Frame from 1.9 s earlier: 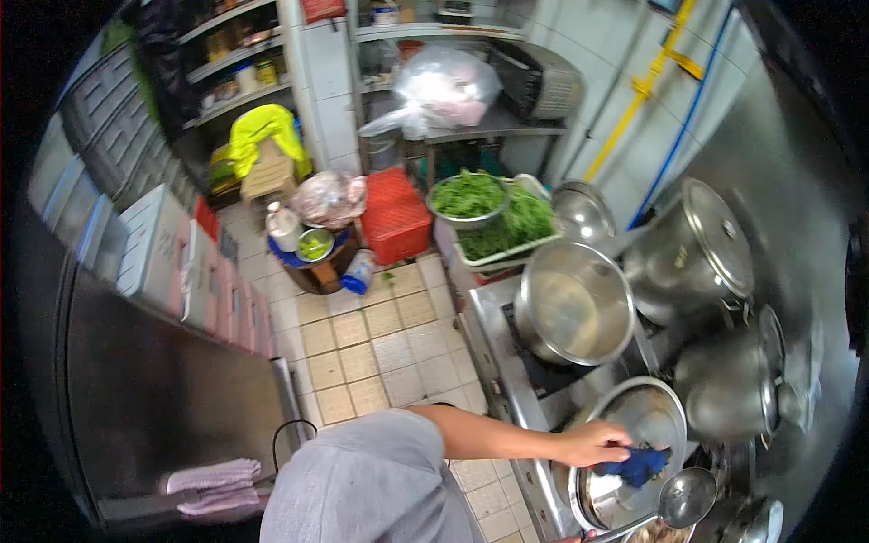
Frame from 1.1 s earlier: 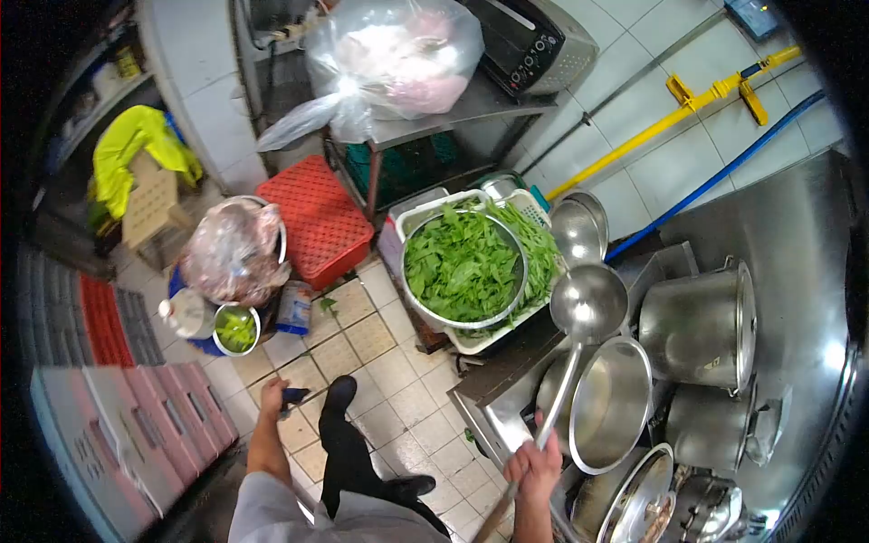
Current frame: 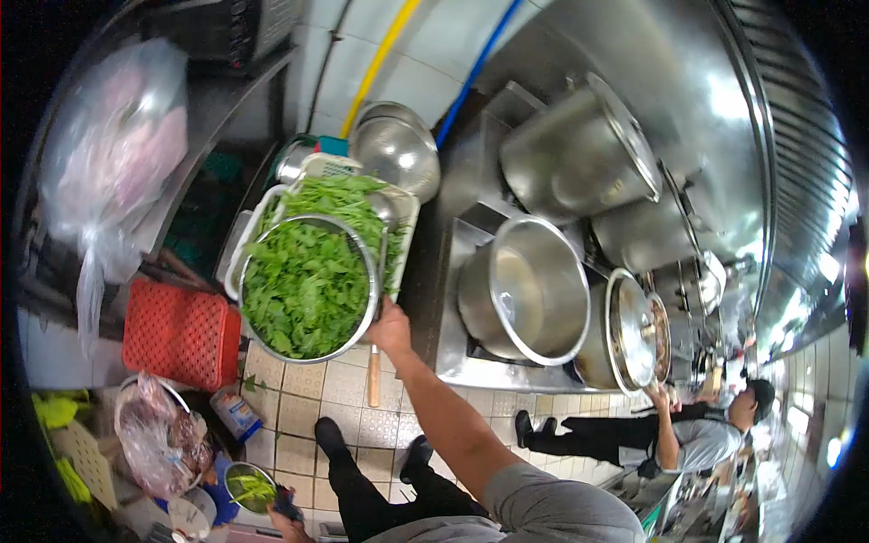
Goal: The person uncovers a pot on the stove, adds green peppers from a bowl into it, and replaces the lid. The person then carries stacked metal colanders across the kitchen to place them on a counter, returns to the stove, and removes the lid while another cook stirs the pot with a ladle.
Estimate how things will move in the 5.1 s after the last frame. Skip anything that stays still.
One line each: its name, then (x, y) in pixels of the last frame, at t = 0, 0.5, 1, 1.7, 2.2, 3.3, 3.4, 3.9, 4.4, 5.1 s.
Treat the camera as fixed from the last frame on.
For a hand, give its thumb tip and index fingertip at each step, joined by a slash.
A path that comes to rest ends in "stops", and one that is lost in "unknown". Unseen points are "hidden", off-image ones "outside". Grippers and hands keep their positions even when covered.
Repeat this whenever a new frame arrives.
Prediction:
blue cloth: (285, 505) (338, 520) (600, 450) (658, 383) (666, 351) (651, 337) (653, 335) (675, 300) (671, 287) (593, 308)
long ladle with wooden handle: (380, 278) (410, 281) (410, 281) hidden hidden hidden hidden hidden hidden hidden
large domed metal pot lid: (634, 331) (634, 331) (634, 331) (634, 331) (634, 339) (620, 327) (621, 325) (636, 290) (616, 276) (522, 274)
small steel bowl: (251, 487) (316, 467) (632, 410) (656, 426) (656, 429) (655, 431) (656, 429) (676, 406) (660, 375) (550, 389)
bunch of green peppers: (253, 489) (314, 463) (626, 406) (653, 422) (655, 426) (656, 429) (657, 428) (680, 405) (664, 375) (551, 388)
left hand: (264, 497)/(278, 485) (313, 499)/(309, 484) (605, 421)/(603, 417) (663, 382)/(657, 373) (668, 352)/(664, 343) (656, 330)/(654, 320) (659, 328)/(656, 318) (683, 294)/(680, 281) (681, 276)/(677, 265) (615, 284)/(603, 263)
right hand: (368, 315)/(381, 303) (510, 421)/(506, 413) (648, 422)/(643, 423) (658, 444)/(658, 447) (655, 448)/(655, 452) (656, 450)/(655, 453) (657, 448)/(657, 452) (679, 424)/(680, 427) (667, 391)/(668, 393) (562, 402)/(564, 402)

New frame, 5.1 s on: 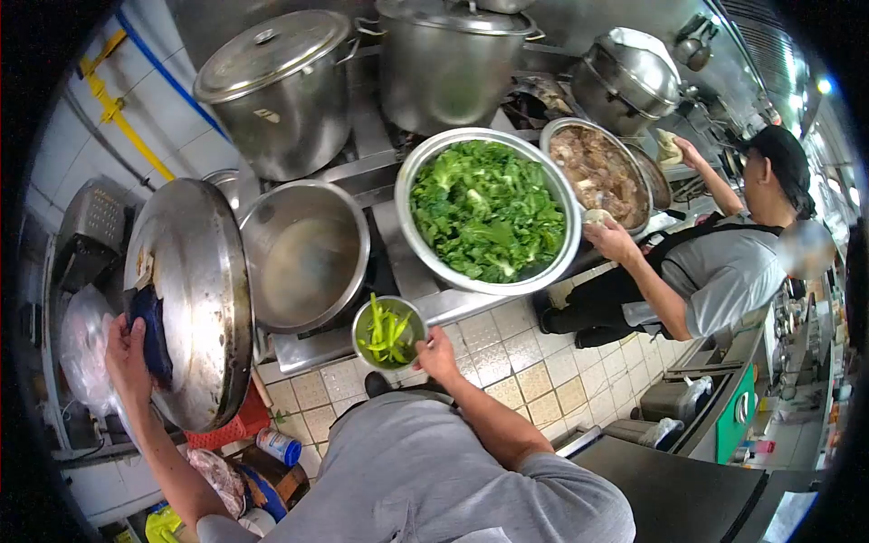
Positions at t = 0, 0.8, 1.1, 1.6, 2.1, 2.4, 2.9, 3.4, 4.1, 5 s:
blue cloth: (148, 335) (155, 299) (159, 294) (164, 289) (170, 278) stops
large domed metal pot lid: (185, 304) (198, 269) (201, 265) (204, 260) (212, 250) stops
bunch of green peppers: (387, 334) (375, 320) (382, 326) (373, 319) (403, 295) (507, 219) (538, 223) (517, 234) (479, 148) (517, 132)
left hand: (133, 321)/(128, 314) (143, 283)/(138, 279) (147, 280)/(143, 276) (150, 271)/(149, 269) (158, 260)/(156, 259) stops
right hand: (418, 342)/(427, 339) (371, 337)/(383, 299) (378, 326)/(374, 318) (378, 324)/(376, 303) (409, 307)/(409, 284) (494, 230)/(496, 206) (543, 225)/(542, 209) (531, 240)/(529, 231) (476, 155)/(482, 147) (506, 116)/(512, 132)

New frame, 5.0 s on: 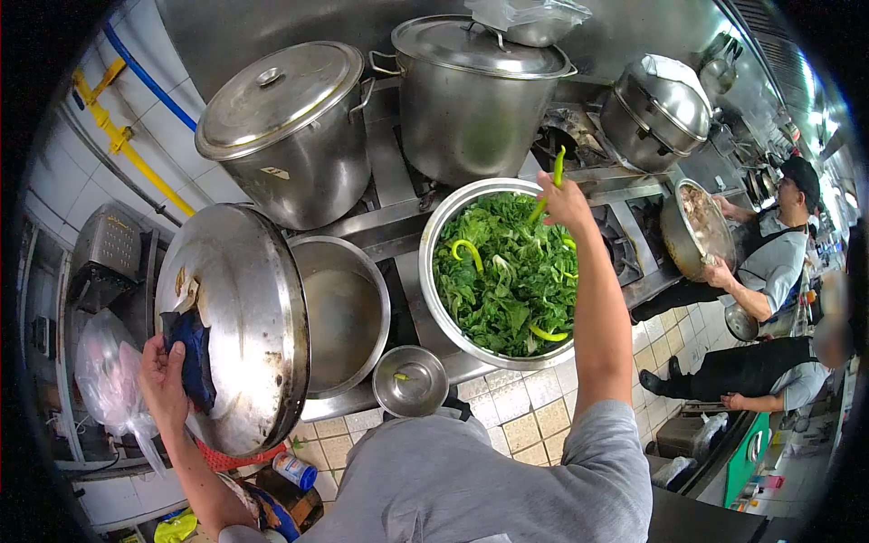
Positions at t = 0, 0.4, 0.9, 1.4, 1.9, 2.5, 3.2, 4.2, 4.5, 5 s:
blue cloth: (190, 358) (184, 361) (212, 331) (212, 344) (215, 340) (385, 265) (527, 266) (534, 272) stops
large domed metal pot lid: (231, 329) (227, 331) (264, 304) (259, 318) (261, 315) (418, 259) (519, 265) (528, 274) stops
bunch of green peppers: (550, 193) (545, 214) (534, 282) (534, 282) (534, 282) (534, 282) hidden hidden hidden hidden
left hand: (176, 345)/(171, 339) (169, 347)/(165, 337) (196, 314)/(193, 299) (199, 326)/(196, 317) (202, 321)/(197, 313) (376, 242)/(366, 221) (532, 257)/(529, 239) stops
right hand: (539, 176)/(543, 190) (567, 223)/(578, 215) (550, 277)/(548, 268) (516, 225)/(517, 226) (569, 233)/(573, 234) (631, 320)/(632, 319) (562, 406)/(557, 409) (566, 397)/(567, 394) (597, 352)/(610, 339) (620, 356)/(626, 351)

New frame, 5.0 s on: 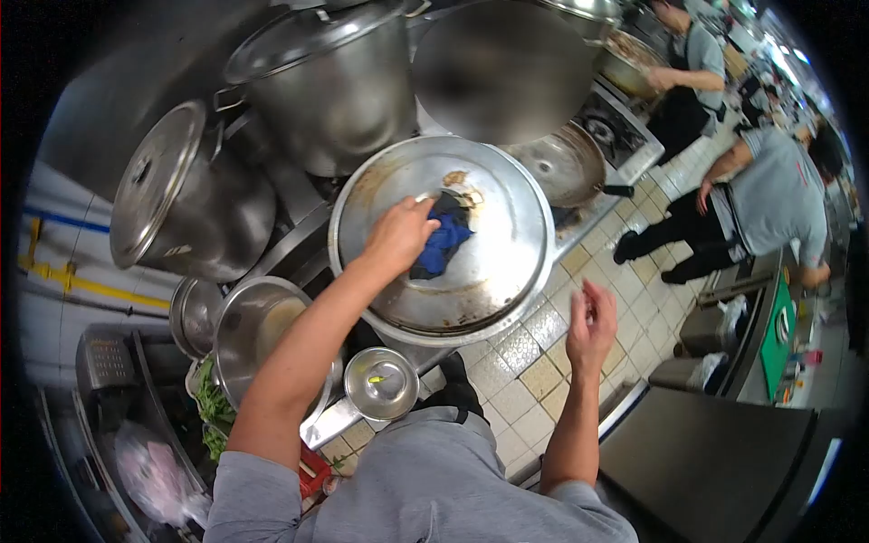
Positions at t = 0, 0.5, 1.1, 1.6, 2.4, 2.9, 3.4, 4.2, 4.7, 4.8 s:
blue cloth: (441, 236) (412, 244) (317, 495) (340, 509) outside outside (288, 539) (211, 428) (184, 362) (177, 360)
small steel bowl: (382, 383) (382, 383) (382, 383) (382, 383) (382, 383) (382, 383) (381, 380) (357, 465) (344, 513) (343, 510)
small green pepper scrap: (376, 380) (376, 380) (369, 381) (363, 388) (239, 485) hidden hidden hidden hidden hidden
stacked metal colanders: (196, 315) (196, 315) (196, 315) (196, 315) (196, 315) (196, 315) (196, 315) (211, 304) (219, 297) (212, 296)
left hand: (437, 223)/(429, 201) (408, 235)/(400, 224) (308, 487)/(311, 482) (326, 501)/(328, 501) outside outside (270, 535)/(275, 532) unknown
right hand: (577, 296)/(584, 287) (408, 396)/(415, 394) (370, 400)/(366, 386) (352, 412)/(352, 405) (236, 506)/(238, 500) (397, 466)/(391, 454) (390, 424)/(393, 413) unknown

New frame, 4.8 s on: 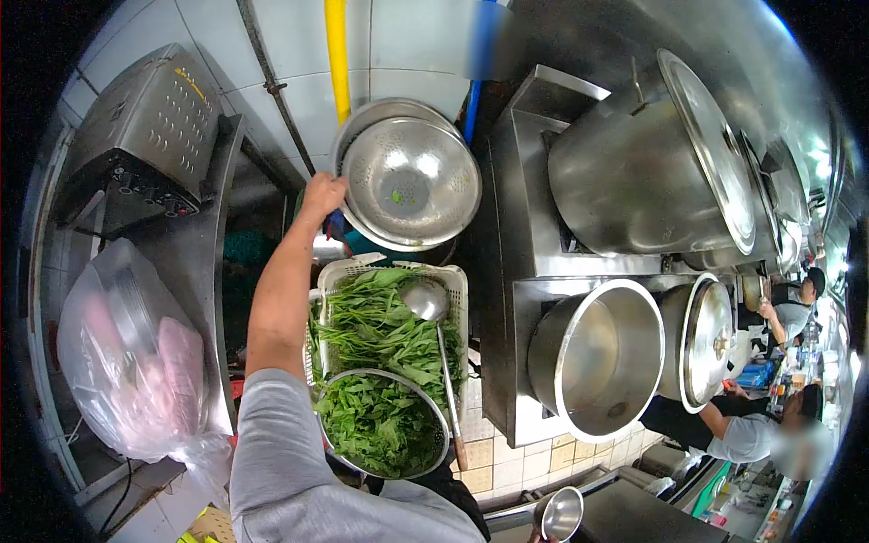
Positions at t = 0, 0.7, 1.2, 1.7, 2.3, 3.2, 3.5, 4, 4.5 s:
blue cloth: (334, 225) (269, 455) outside outside outside outside outside (625, 534) (645, 512)
small steel bowl: (559, 514) (606, 516) outside (577, 522) (561, 516) outside outside (649, 529) (661, 510)
stacked metal colanders: (407, 178) (315, 239) (476, 459) (530, 477) (533, 477) (582, 518) (599, 521) (621, 516) (637, 507)
left hand: (343, 178)/(334, 187) (259, 410)/(255, 413) outside outside/(508, 542) outside outside outside (638, 529)/(640, 524) (656, 509)/(657, 502)
right hand: (539, 535)/(550, 535) (579, 540)/(589, 540) outside outside (495, 511)/(493, 506) outside outside outside (636, 536)/(632, 535)

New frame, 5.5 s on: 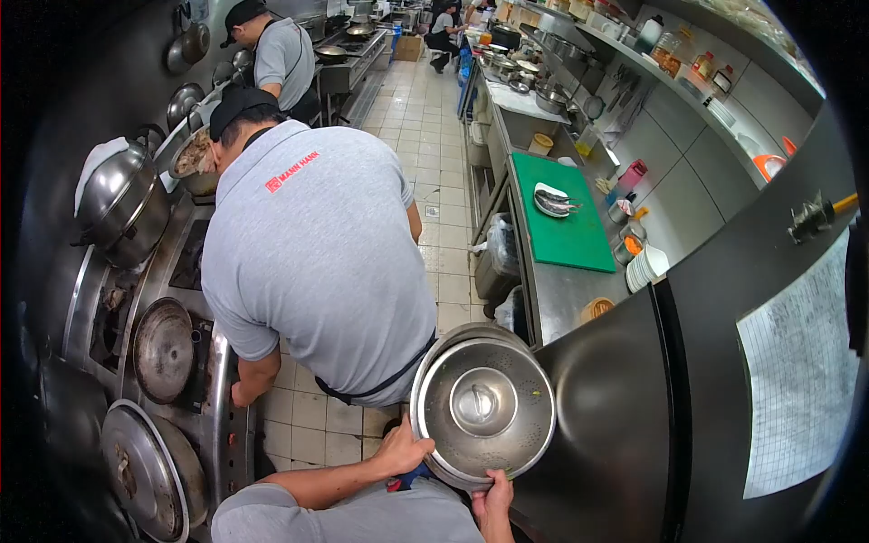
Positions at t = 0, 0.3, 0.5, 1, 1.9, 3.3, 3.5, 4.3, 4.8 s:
blue cloth: (407, 478) (414, 447) (420, 416) (365, 394) (391, 287) hidden hidden hidden (392, 67)
small steel bowl: (483, 402) (492, 374) (511, 329) (527, 208) (517, 128) (508, 108) (495, 100) (441, 58) (437, 42)
stacked metal colanders: (483, 406) (493, 379) (510, 332) (516, 186) (509, 114) (500, 101) (489, 94) (436, 58) (433, 42)
left hand: (430, 444)/(412, 410) (440, 427)/(419, 376) (438, 406)/(418, 348) (376, 382)/(365, 369) (376, 255)/(363, 257) (407, 150)/(405, 151) (402, 144)/(396, 148) (371, 110)/(365, 117) (390, 63)/(385, 68)
right hand: (490, 472)/(495, 468) (506, 457)/(506, 452) (519, 413)/(518, 409) (528, 247)/(530, 251) (519, 147)/(522, 151) (510, 117)/(515, 121) (500, 110)/(504, 111) (452, 62)/(454, 63) (444, 46)/(445, 47)

